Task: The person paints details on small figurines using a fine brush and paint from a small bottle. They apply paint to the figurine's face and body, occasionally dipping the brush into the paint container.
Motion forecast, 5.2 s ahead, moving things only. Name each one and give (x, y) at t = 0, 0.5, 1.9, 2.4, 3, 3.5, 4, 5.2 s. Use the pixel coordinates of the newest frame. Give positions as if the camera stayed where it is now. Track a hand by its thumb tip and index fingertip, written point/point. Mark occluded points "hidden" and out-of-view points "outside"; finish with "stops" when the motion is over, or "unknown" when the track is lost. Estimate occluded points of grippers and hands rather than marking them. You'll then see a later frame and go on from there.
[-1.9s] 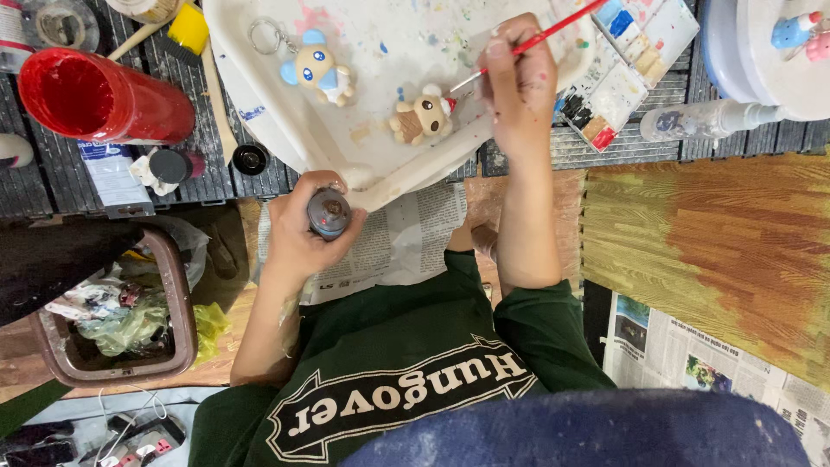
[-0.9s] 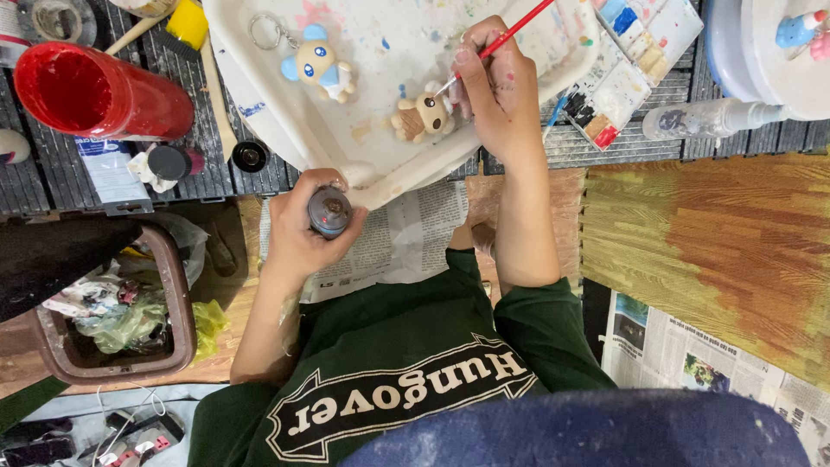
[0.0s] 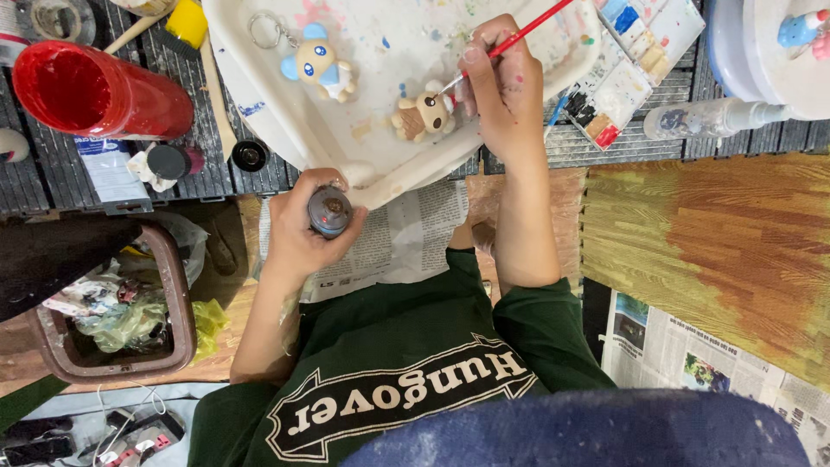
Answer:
red-handled paintbrush: (517, 36) (506, 38) (516, 38) (519, 39) (521, 36) (533, 36) (588, 42) (619, 187)
dark paint tube with blue band: (328, 211) (328, 210) (328, 211) (328, 211) (329, 211) (330, 211) (329, 212) (310, 236)
left hand: (362, 208)/(340, 183) (362, 208)/(340, 182) (362, 207)/(340, 182) (363, 208)/(341, 182) (363, 207)/(341, 181) (363, 208)/(341, 181) (363, 210)/(341, 184) (346, 254)/(329, 231)
right hand: (470, 45)/(472, 57) (461, 50)/(465, 63) (476, 46)/(466, 61) (480, 46)/(468, 62) (474, 49)/(462, 67) (476, 52)/(465, 69) (523, 35)/(516, 32) (605, 148)/(611, 140)

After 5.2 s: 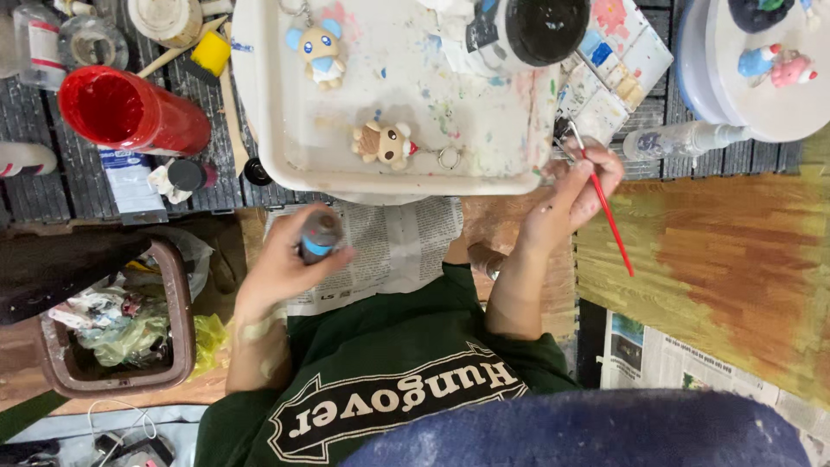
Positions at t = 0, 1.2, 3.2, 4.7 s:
dark paint tube with blue band: (318, 239) (261, 214) (203, 218) (374, 255)
black tube cap: (255, 173) (255, 173) (255, 173) (408, 240)
left hand: (351, 256)/(336, 234) (304, 223)/(285, 206) (241, 207)/(206, 190) (393, 277)/(397, 233)
right hand: (588, 162)/(593, 155) (575, 182)/(583, 181) outside (405, 263)/(427, 237)

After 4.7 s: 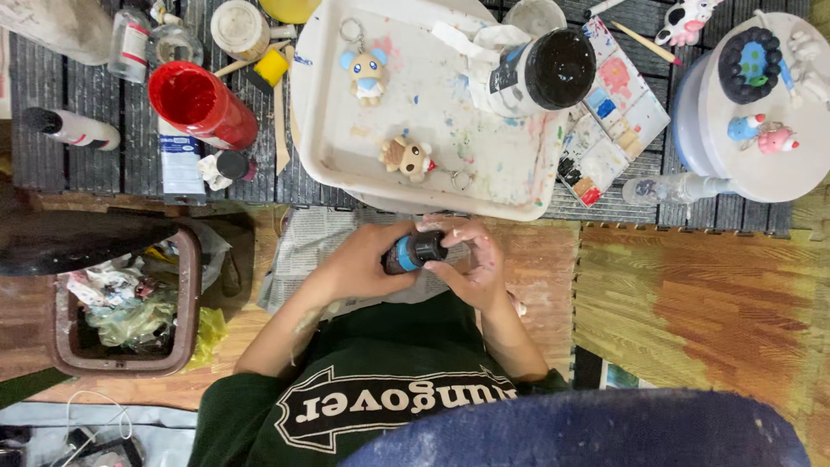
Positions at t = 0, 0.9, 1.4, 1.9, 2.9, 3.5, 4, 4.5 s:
dark paint tube with blue band: (399, 256) (385, 257) (358, 231) (340, 229) (248, 181) (281, 156) (273, 142) (300, 141)
black tube cap: (431, 246) (410, 246) (385, 223) (367, 219) (257, 127) (288, 102) (276, 91) (300, 92)
left hand: (414, 278)/(422, 239) (398, 284)/(406, 253) (372, 258)/(387, 241) (358, 250)/(373, 210) (242, 206)/(274, 159) (288, 168)/(295, 139) (283, 157)/(285, 131) (309, 158)/(308, 135)
right hand: (426, 267)/(449, 243) (401, 266)/(409, 231) (376, 234)/(384, 201) (351, 231)/(367, 201) (286, 297)/(254, 266) (266, 333)/(221, 296) (297, 251)/(274, 233) (252, 323)/(235, 290)

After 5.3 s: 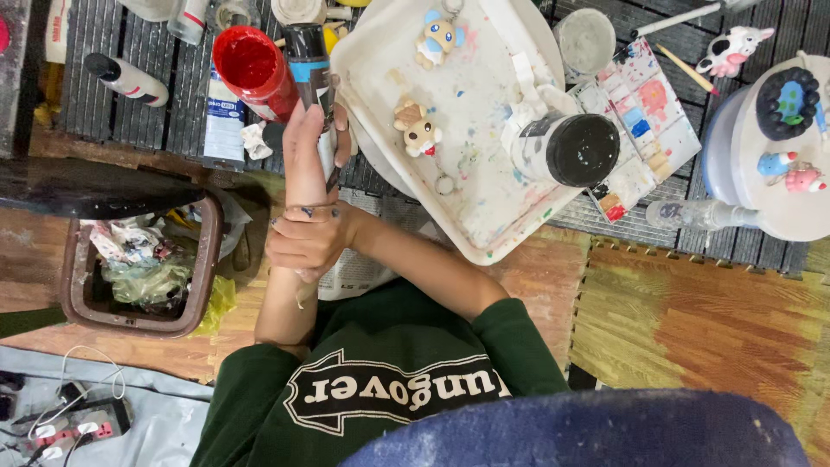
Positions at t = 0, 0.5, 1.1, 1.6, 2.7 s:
dark paint tube with blue band: (315, 97) (323, 115) (360, 224) (365, 223) (322, 167)
black tube cap: (303, 42) (330, 67) (396, 230) hidden (342, 142)
left hand: (313, 104)/(333, 79) (341, 138)/(330, 96) (358, 252)/(375, 215) (369, 249)/(378, 209) (340, 193)/(325, 149)
right hand: (292, 266)/(275, 243) (354, 211)/(361, 198) (381, 229)/(399, 215) (386, 229)/(401, 214) (417, 220)/(427, 210)

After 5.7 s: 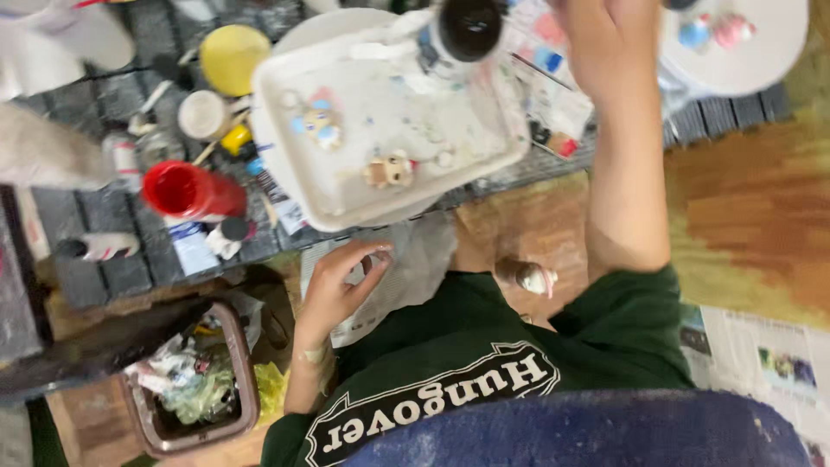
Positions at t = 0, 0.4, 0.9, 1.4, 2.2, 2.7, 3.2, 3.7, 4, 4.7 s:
clear-handled fine paintbrush: hidden (656, 213) (646, 198) (650, 176) (636, 211) (525, 225) (521, 224) (522, 226) (522, 226) (535, 221)
left hand: (385, 266)/(388, 245) (418, 270)/(423, 251) (411, 261)/(412, 244) (396, 255)/(396, 235) (401, 253)/(402, 232) (407, 258)/(405, 229) stops
right hand: outside/(577, 3) (632, 191)/(634, 195) (616, 178)/(621, 181) (612, 167)/(619, 171) (599, 186)/(598, 189) (490, 198)/(499, 194) (482, 195)/(491, 191) (481, 197)/(492, 192) (484, 198)/(493, 194) (494, 197)/(503, 192)

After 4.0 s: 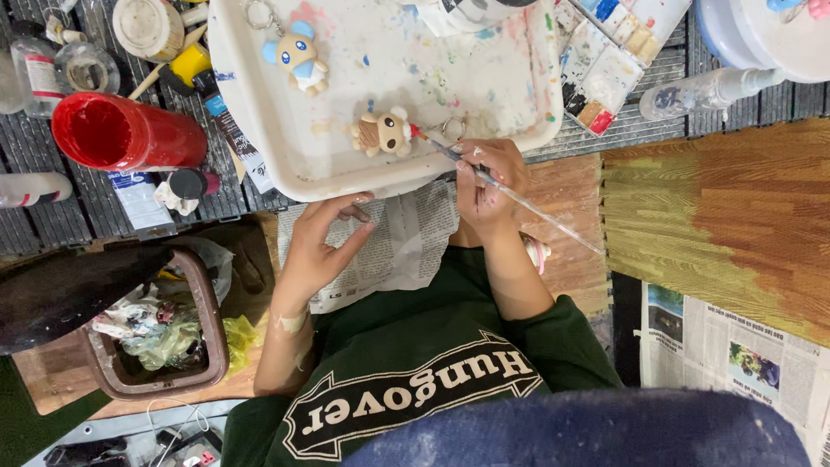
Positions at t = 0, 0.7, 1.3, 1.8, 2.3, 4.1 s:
clear-handled fine paintbrush: (508, 192) (526, 184) (512, 185) (510, 187) (517, 187) hidden
left hand: (373, 231)/(367, 195) (373, 230)/(367, 195) (373, 230)/(367, 195) (371, 229)/(367, 199) (373, 231)/(369, 201) (295, 184)/(276, 157)

